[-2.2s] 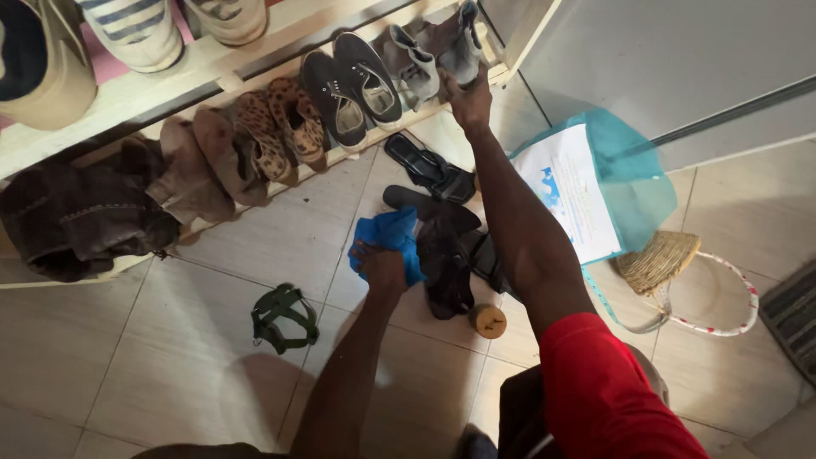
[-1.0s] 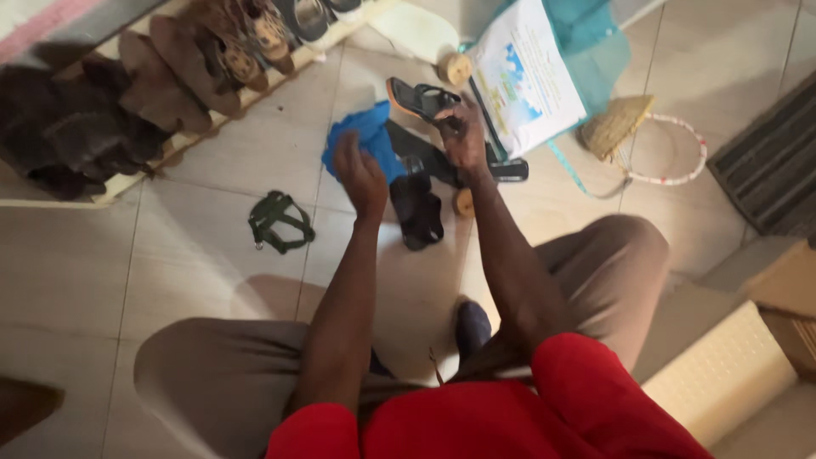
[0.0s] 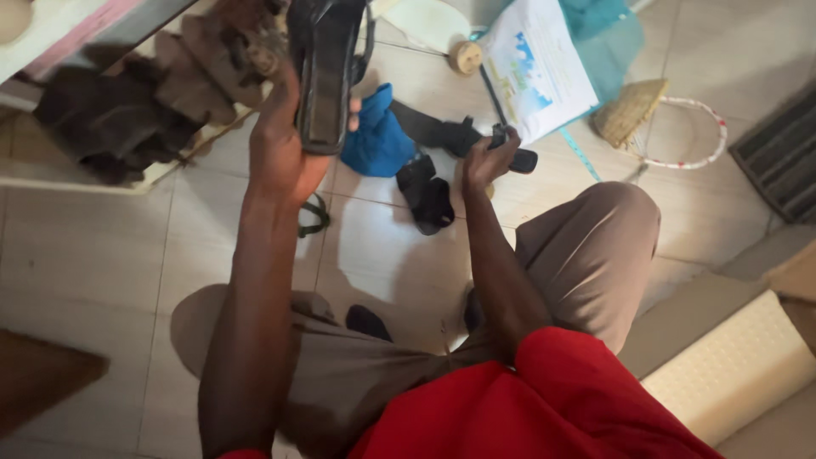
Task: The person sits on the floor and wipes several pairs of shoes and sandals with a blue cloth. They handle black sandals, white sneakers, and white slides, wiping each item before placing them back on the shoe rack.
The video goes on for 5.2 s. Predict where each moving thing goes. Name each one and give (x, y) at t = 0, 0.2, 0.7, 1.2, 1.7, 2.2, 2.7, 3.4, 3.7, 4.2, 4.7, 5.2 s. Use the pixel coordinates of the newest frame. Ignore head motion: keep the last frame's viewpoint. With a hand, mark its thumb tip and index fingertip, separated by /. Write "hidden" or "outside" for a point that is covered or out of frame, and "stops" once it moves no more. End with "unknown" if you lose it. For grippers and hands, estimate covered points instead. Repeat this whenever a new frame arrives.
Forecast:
blue cloth: (377, 138) (377, 138) (377, 138) (367, 144) (289, 40) (286, 93) (273, 101) (290, 73) (315, 139) outside outside outside
black thin-strap sandal: (328, 57) (299, 56) (252, 47) (163, 27) outside outside outside outside outside (325, 17) (311, 35) (316, 92)
black two-strap sandal: (482, 144) (461, 138) (348, 205) (363, 215) stops
left hand: (282, 71)/(329, 64) (268, 63)/(296, 34) (181, 53)/(260, 14) (91, 41)/(201, 18) (180, 21)/outside (259, 38)/(300, 13) (218, 34)/(270, 2) (275, 35)/(304, 21) (243, 14)/outside (304, 47)/(325, 41) (276, 48)/(324, 57) (278, 50)/(330, 54)
right hand: (487, 142)/(509, 130) (480, 148)/(505, 135) (366, 194)/(377, 176) (384, 163)/(390, 148) (374, 137)/(354, 94) (295, 175)/(303, 121) (272, 173)/(278, 106) (283, 134)/(301, 57) (335, 180)/(298, 138) (308, 13)/outside (269, 59)/outside (262, 17)/outside

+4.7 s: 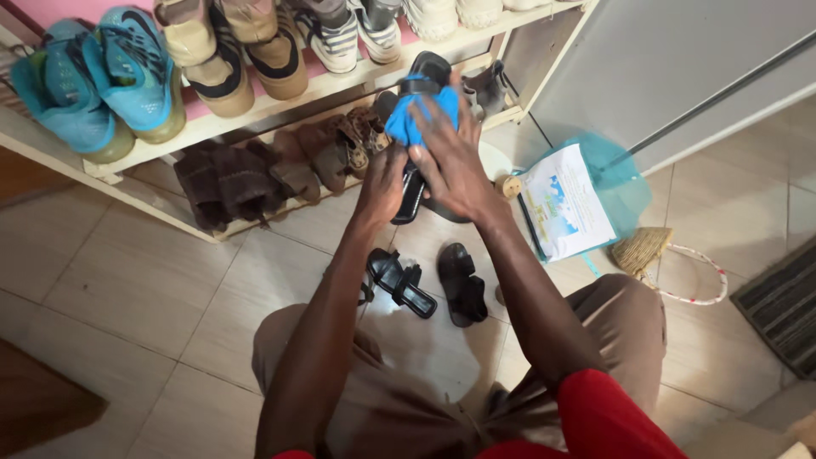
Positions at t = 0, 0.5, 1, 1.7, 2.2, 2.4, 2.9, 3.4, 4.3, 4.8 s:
blue cloth: (421, 115) (434, 93) (431, 92) (509, 128) (392, 169) (393, 229) (390, 257) stops
black thin-strap sandal: (416, 143) (422, 173) (436, 155) (409, 139) (407, 128) (384, 140) (441, 162) (460, 122) (426, 86) (427, 86)
left hand: (396, 145)/(421, 157) (417, 143)/(440, 153) (421, 150)/(439, 151) (379, 141)/(424, 135) (388, 163)/(397, 166) (356, 152)/(397, 148) (432, 185)/(435, 182) (426, 205)/(425, 210) (407, 269)/(401, 235) (410, 252)/(405, 230)
right hand: (411, 147)/(409, 104) (419, 124)/(417, 90) (445, 78)/(444, 73) (536, 133)/(534, 104) (399, 184)/(402, 153) (400, 245)/(392, 211) (433, 238)/(432, 228) (452, 207)/(446, 214) (431, 124)/(427, 136) (439, 129)/(433, 135)

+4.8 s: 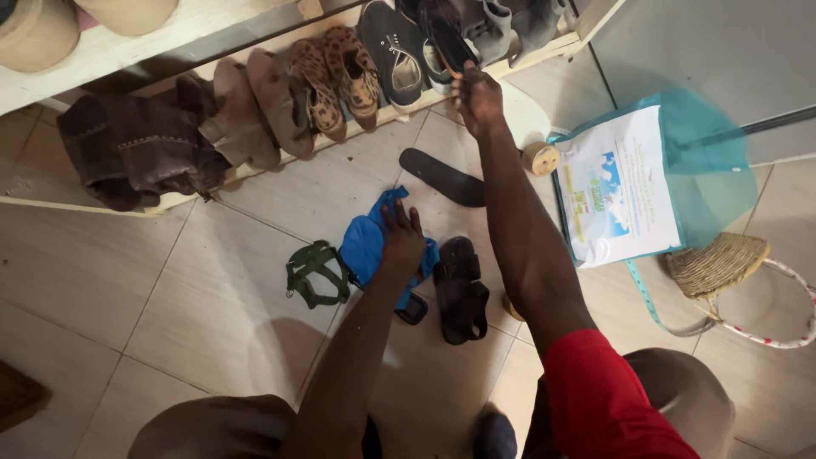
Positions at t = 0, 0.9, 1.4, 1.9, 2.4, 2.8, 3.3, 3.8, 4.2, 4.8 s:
blue cloth: (375, 247) (374, 235) (432, 252) (449, 309) (449, 309) (449, 309) (455, 263) (514, 220) (424, 241) (433, 202)
black thin-strap sandal: (446, 32) hidden hidden (428, 65) stops
black two-strap sandal: (407, 303) (407, 303) (407, 303) (407, 303) (394, 289) (408, 232) (383, 248) (360, 225) (418, 166) (398, 212)
black wide-strap sandal: (460, 291) (460, 291) (498, 280) outside stops
left hand: (417, 235)/(411, 206) (415, 235)/(409, 201) (481, 248)/(471, 215) (494, 363)/(510, 302) (381, 215)/(337, 173) (339, 190)/(429, 177) (283, 201)/(414, 163) (269, 191)/(371, 139) (352, 169)/(433, 153) (301, 201)/(430, 155)
right hand: (469, 60)/(458, 69) (469, 231)/(485, 221) (530, 222)/(550, 219) (437, 266)/(445, 262) (419, 278)/(419, 274) (436, 263)/(455, 225) (444, 289)/(467, 254) (532, 290)/(551, 251) (345, 332)/(393, 247) (363, 303)/(399, 235)

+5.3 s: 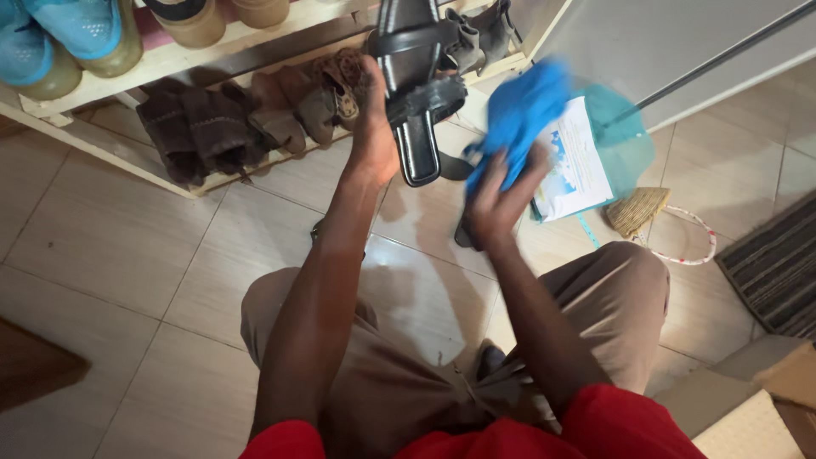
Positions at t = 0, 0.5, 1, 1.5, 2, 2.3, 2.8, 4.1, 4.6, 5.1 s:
blue cloth: (523, 117) (486, 40) (469, 98) (532, 57) (484, 147) (430, 249) (423, 274) stops
black two-strap sandal: (416, 83) (439, 113) (450, 131) (458, 139) (443, 125) (402, 152) (418, 91) (366, 51) stops
tan suede boot: (275, 115) (275, 115) (275, 115) (275, 115) (275, 115) (275, 115) (275, 115) (275, 115) (233, 104) (232, 92)
tan suede boot: (310, 105) (310, 105) (310, 105) (310, 105) (310, 105) (310, 105) (310, 105) (310, 105) (275, 91) (271, 81)
left hand: (364, 66)/(423, 54) (423, 92)/(438, 100) (448, 103)/(460, 93) (450, 110)/(469, 125) (427, 108)/(435, 112) (383, 133)/(393, 139) (395, 206)/(379, 184) (354, 211)/(356, 196) (273, 132)/(245, 127) (268, 130)/(260, 123)
right hand: (501, 151)/(521, 129) (446, 80)/(475, 112) (487, 57)/(469, 85) (475, 58)/(475, 58) (516, 143)/(516, 124) (419, 223)/(422, 209) (437, 135)/(424, 151) (331, 121)/(330, 132) (278, 131)/(295, 107) (277, 126)/(285, 116)

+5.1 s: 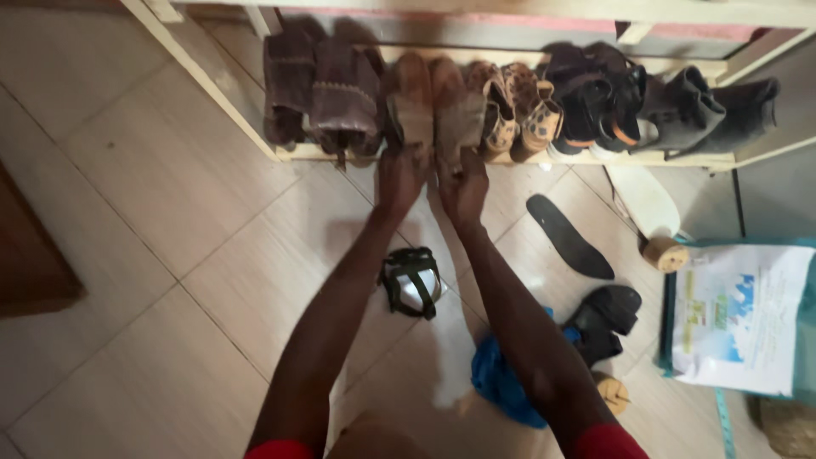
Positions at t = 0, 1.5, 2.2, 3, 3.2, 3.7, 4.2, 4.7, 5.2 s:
tan suede boot: (409, 105) (428, 110) (428, 110) (428, 110) (428, 110) (420, 117) (428, 90) (419, 104) (420, 107)
tan suede boot: (458, 108) (470, 111) (470, 111) (470, 111) (470, 111) (466, 118) (478, 94) (465, 108) (467, 110)
leopard-print shoe: (495, 112) (494, 106) (488, 91) (497, 105) (503, 111) stops
leopard-print shoe: (534, 112) (535, 107) (530, 94) (529, 105) (535, 111) stops
left hand: (426, 160)/(420, 148) (512, 150)/(489, 134) (508, 151)/(486, 133) (504, 146)/(489, 125) (499, 169)/(483, 136) (437, 168)/(414, 147) (447, 131)/(431, 123) (437, 142)/(429, 131) (367, 180)/(352, 181)
right hand: (440, 160)/(454, 151) (522, 145)/(549, 141) (514, 141)/(536, 139) (516, 144)/(538, 135) (522, 156)/(546, 142) (442, 167)/(469, 149) (455, 134)/(468, 144) (450, 140)/(465, 138) (458, 170)/(479, 165)

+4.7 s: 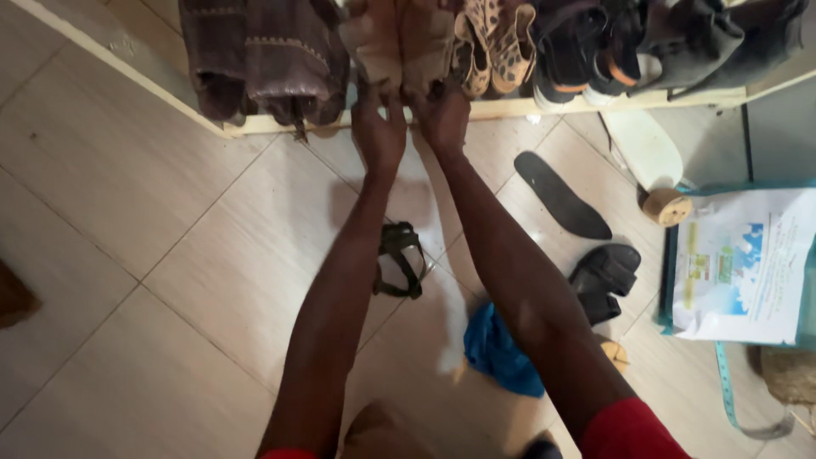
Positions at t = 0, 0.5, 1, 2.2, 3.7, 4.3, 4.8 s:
dark brown leather boot: (214, 60) (214, 60) (212, 63) (226, 79) (232, 21) stops
dark brown leather boot: (292, 61) (292, 61) (269, 56) (297, 76) (314, 39) stops
left hand: (393, 91)/(384, 77) (314, 145)/(297, 147) (271, 89)/(267, 88) (236, 92)/(201, 77) (489, 144)/(479, 124) (519, 164)/(508, 156) (518, 161)/(506, 157)
right hand: (411, 87)/(429, 83) (421, 123)/(444, 115) (298, 109)/(319, 51) (318, 101)/(324, 58) (587, 98)/(631, 78) (561, 92)/(600, 70) (560, 98)/(604, 75)

